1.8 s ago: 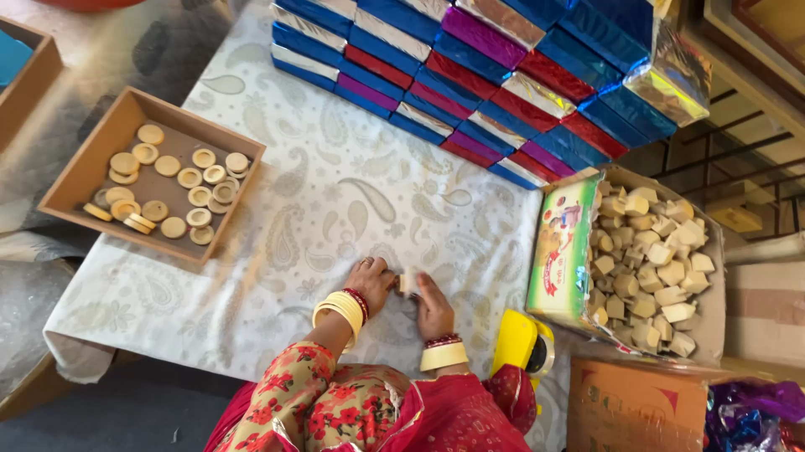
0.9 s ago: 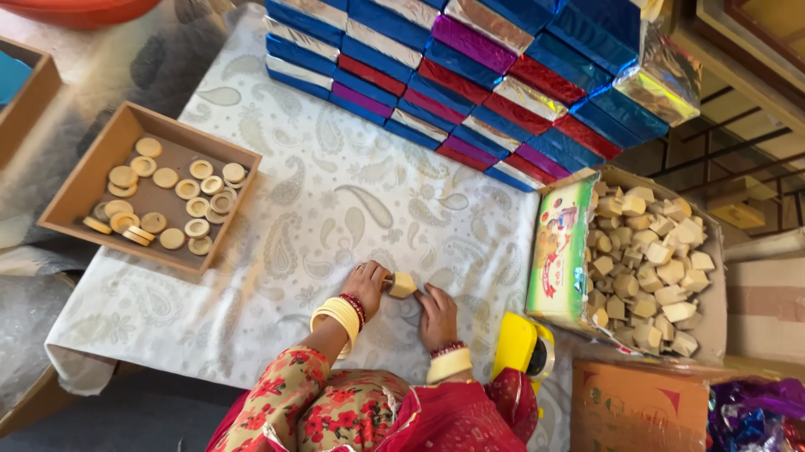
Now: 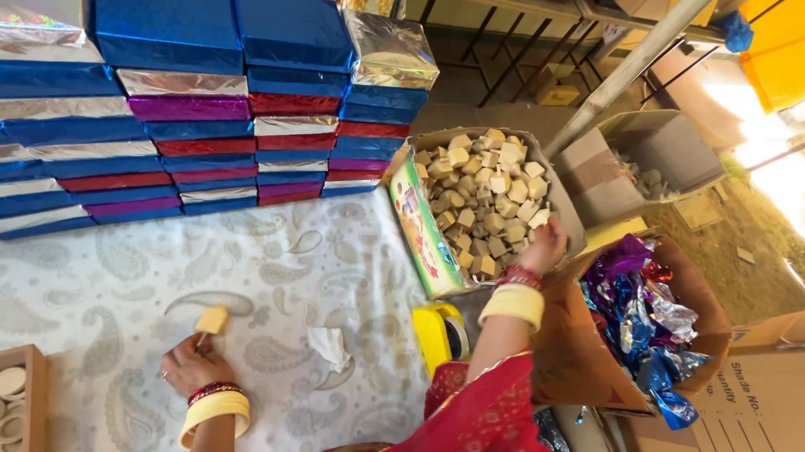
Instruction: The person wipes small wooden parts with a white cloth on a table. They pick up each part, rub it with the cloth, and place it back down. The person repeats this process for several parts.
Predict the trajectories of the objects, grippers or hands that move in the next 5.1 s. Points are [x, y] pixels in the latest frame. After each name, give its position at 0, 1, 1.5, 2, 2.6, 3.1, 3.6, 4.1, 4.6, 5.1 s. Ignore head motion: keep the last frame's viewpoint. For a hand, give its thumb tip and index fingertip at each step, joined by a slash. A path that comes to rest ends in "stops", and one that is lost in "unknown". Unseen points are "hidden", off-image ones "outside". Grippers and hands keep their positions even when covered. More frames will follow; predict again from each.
wooden spinning top: [211, 321] [106, 384] [96, 403] stops
small white cloth: [330, 347] [330, 347] [330, 347] [330, 347] [322, 352] [316, 335] [313, 347] [301, 346] [285, 357] [285, 367]
left hand: [210, 345]/[208, 339] [117, 373]/[95, 393] [240, 364]/[236, 359] unknown
right hand: [541, 227]/[553, 220] [477, 231]/[484, 204] [470, 216]/[480, 192] [342, 297]/[323, 272] [320, 366]/[309, 352] [326, 358]/[319, 345] [318, 359]/[307, 353] [309, 353]/[299, 350] [295, 366]/[280, 358] [296, 368]/[284, 361]

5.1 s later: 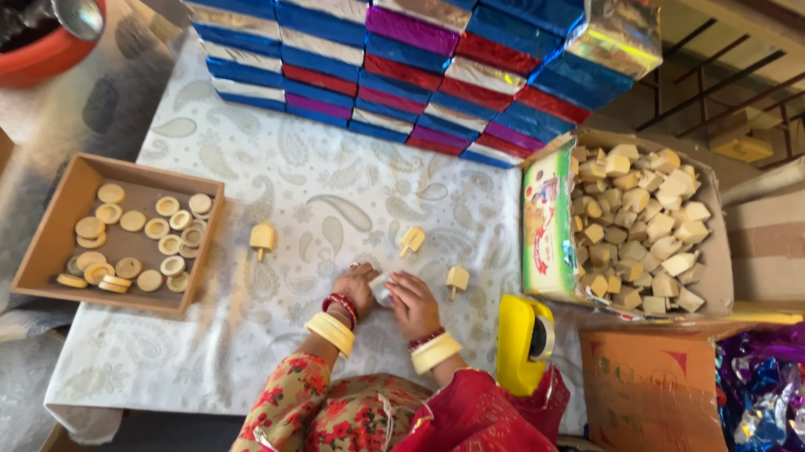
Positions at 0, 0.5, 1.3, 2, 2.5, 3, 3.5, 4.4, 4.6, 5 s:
wooden spinning top: [393, 276] [394, 279] [396, 280] [399, 281] [396, 280] [394, 278] [396, 287] [400, 302] [404, 308] [410, 306]
small white cloth: [381, 289] [408, 283] [391, 285] [414, 275] [386, 270] [413, 278] [393, 301] [408, 300] [414, 299] [429, 308]
left hand: [372, 289]/[375, 281] [375, 287]/[376, 278] [374, 287]/[375, 280] [380, 283]/[378, 277] [373, 285]/[379, 276] [371, 283]/[378, 275] [382, 303]/[381, 295] [405, 313]/[399, 292] [402, 316]/[405, 296] [405, 316]/[409, 293]
right hand: [399, 291]/[392, 280] [420, 290]/[412, 275] [404, 284]/[403, 268] [423, 288]/[419, 271] [398, 280]/[393, 257] [412, 283]/[411, 277] [390, 309]/[394, 283] [421, 308]/[415, 289] [418, 307]/[422, 298] [432, 291]/[432, 304]

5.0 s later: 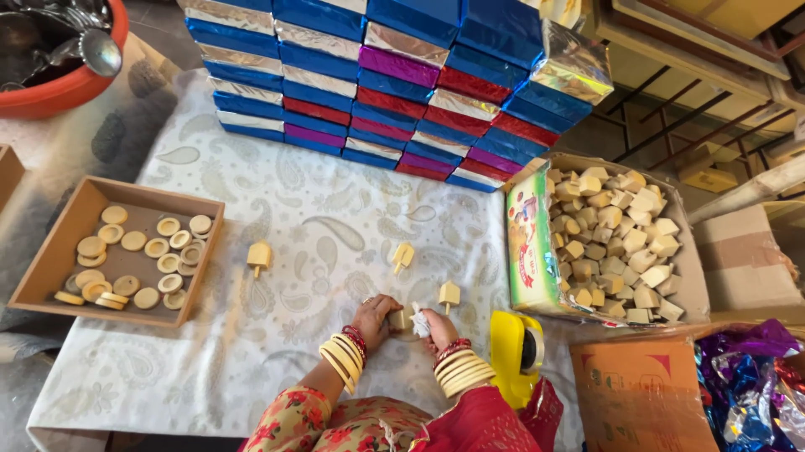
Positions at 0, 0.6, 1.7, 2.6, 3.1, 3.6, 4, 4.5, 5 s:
wooden spinning top: [400, 320] [396, 317] [397, 314] [256, 286] stops
wooden spinning top: [402, 256] [402, 256] [402, 256] [402, 256] [406, 255] [388, 297] [384, 299] [379, 301] [378, 301]
small white cloth: [419, 321] [405, 313] [412, 305] [419, 317] [422, 324] [418, 318] [381, 299] [383, 291] [380, 290]
left hand: [396, 328]/[399, 306] [394, 324]/[400, 304] [394, 322]/[398, 302] [282, 287]/[256, 275] [405, 273]/[388, 266] [377, 310]/[371, 305] [375, 316]/[366, 314] stops
right hand: [421, 305]/[421, 319] [412, 319]/[414, 312] [411, 304]/[414, 314] [421, 303]/[412, 317] [423, 308]/[414, 324] [421, 305]/[409, 320] [390, 306]/[384, 291] [391, 299]/[386, 289] [390, 297]/[382, 285]

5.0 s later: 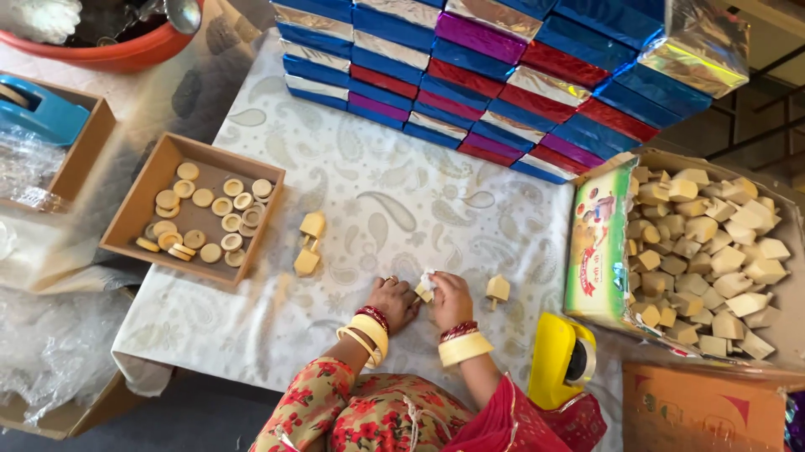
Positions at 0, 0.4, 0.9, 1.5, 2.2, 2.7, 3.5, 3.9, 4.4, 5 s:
small white cloth: [428, 280] [427, 273] [433, 284] [439, 292] [422, 296] [413, 300] [436, 294] [415, 295] stops
left hand: [418, 304]/[413, 299] [414, 305]/[412, 298] [414, 300]/[415, 294] [417, 303]/[419, 296] [412, 306]/[415, 295] [412, 310]/[410, 299] [410, 297]/[403, 300] [400, 305]/[400, 292] [398, 312]/[400, 300] [396, 317]/[396, 306]
right hand: [438, 289]/[431, 276] [438, 284]/[430, 271] [442, 295]/[437, 281] [452, 303]/[445, 287] [436, 309]/[425, 288] [432, 310]/[417, 292] [443, 307]/[438, 289] [425, 305]/[420, 286] [434, 313]/[418, 300] [428, 314]/[421, 307]

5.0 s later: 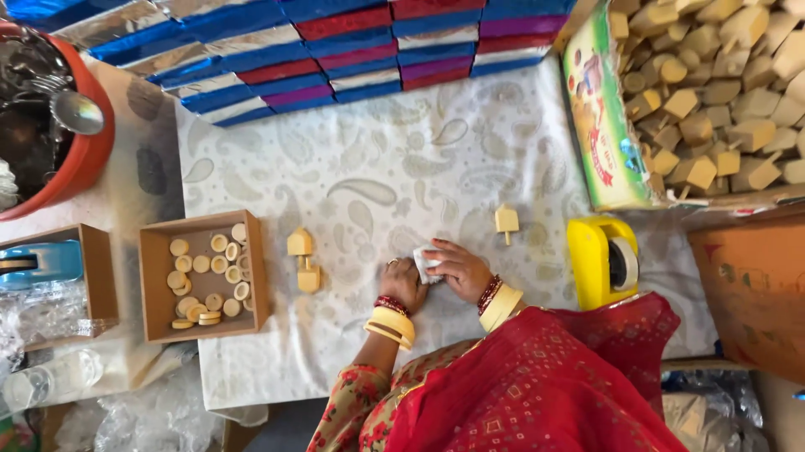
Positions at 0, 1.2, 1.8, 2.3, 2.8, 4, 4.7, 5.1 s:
wooden spinning top: hidden hidden [433, 254] [438, 255] hidden [447, 267] stops
small white cloth: [426, 262] [420, 250] [433, 236] [443, 240] hidden hidden [468, 275] [461, 276]
left hand: [422, 279]/[418, 268] [430, 272]/[424, 265] [430, 273]/[426, 268] [428, 269]/[423, 265] [433, 261]/[430, 257] [456, 281]/[451, 259] stops
right hand: [444, 271]/[430, 271] [434, 260]/[418, 251] [447, 245]/[433, 232] [450, 241]/[439, 233] [439, 265]/[434, 250] [455, 286]/[452, 281] [461, 264]/[465, 259] [459, 282]/[460, 275]

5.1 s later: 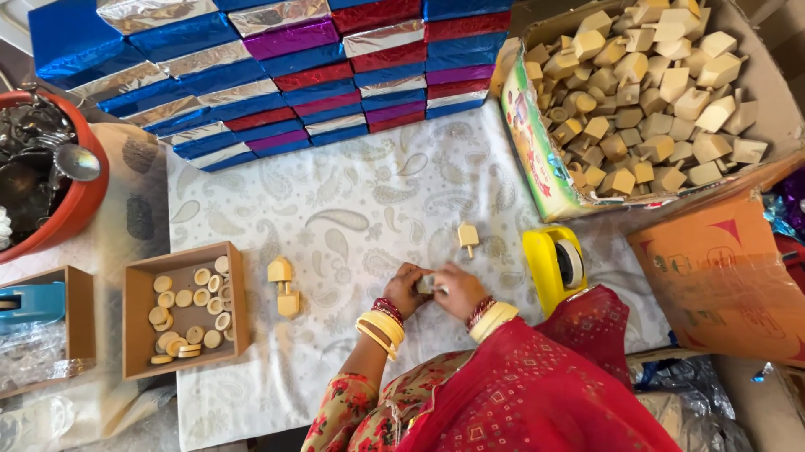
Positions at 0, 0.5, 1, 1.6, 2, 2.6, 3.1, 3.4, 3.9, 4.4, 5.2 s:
wooden spinning top: [425, 285] [422, 284] [424, 283] [422, 283] [425, 280] [279, 271] [273, 279] stops
wooden spinning top: [468, 236] [468, 236] [468, 236] [468, 236] [468, 236] [455, 237] [433, 272] [420, 279] [419, 280] [417, 281] hidden
small white cloth: [438, 288] [440, 281] [441, 279] [441, 285] [441, 270] [468, 228] [449, 269] [431, 274] [410, 284] [428, 285] [427, 291]
left hand: [432, 297]/[428, 274] [431, 296]/[427, 273] [432, 294]/[427, 271] [432, 294]/[424, 274] [433, 291]/[421, 270] [297, 279]/[270, 269] [379, 278]/[373, 261] [426, 296]/[414, 266] [417, 296]/[408, 268] [416, 294]/[416, 269] [419, 298]/[423, 276]
right hand: [436, 294]/[437, 286] [435, 285]/[437, 283] [435, 282]/[440, 278] [434, 276]/[437, 271] [435, 272]/[437, 267] [464, 243]/[467, 229] [450, 273]/[440, 257] [443, 284]/[434, 277] [426, 295]/[410, 286] [442, 293]/[433, 289] [440, 295]/[433, 294]

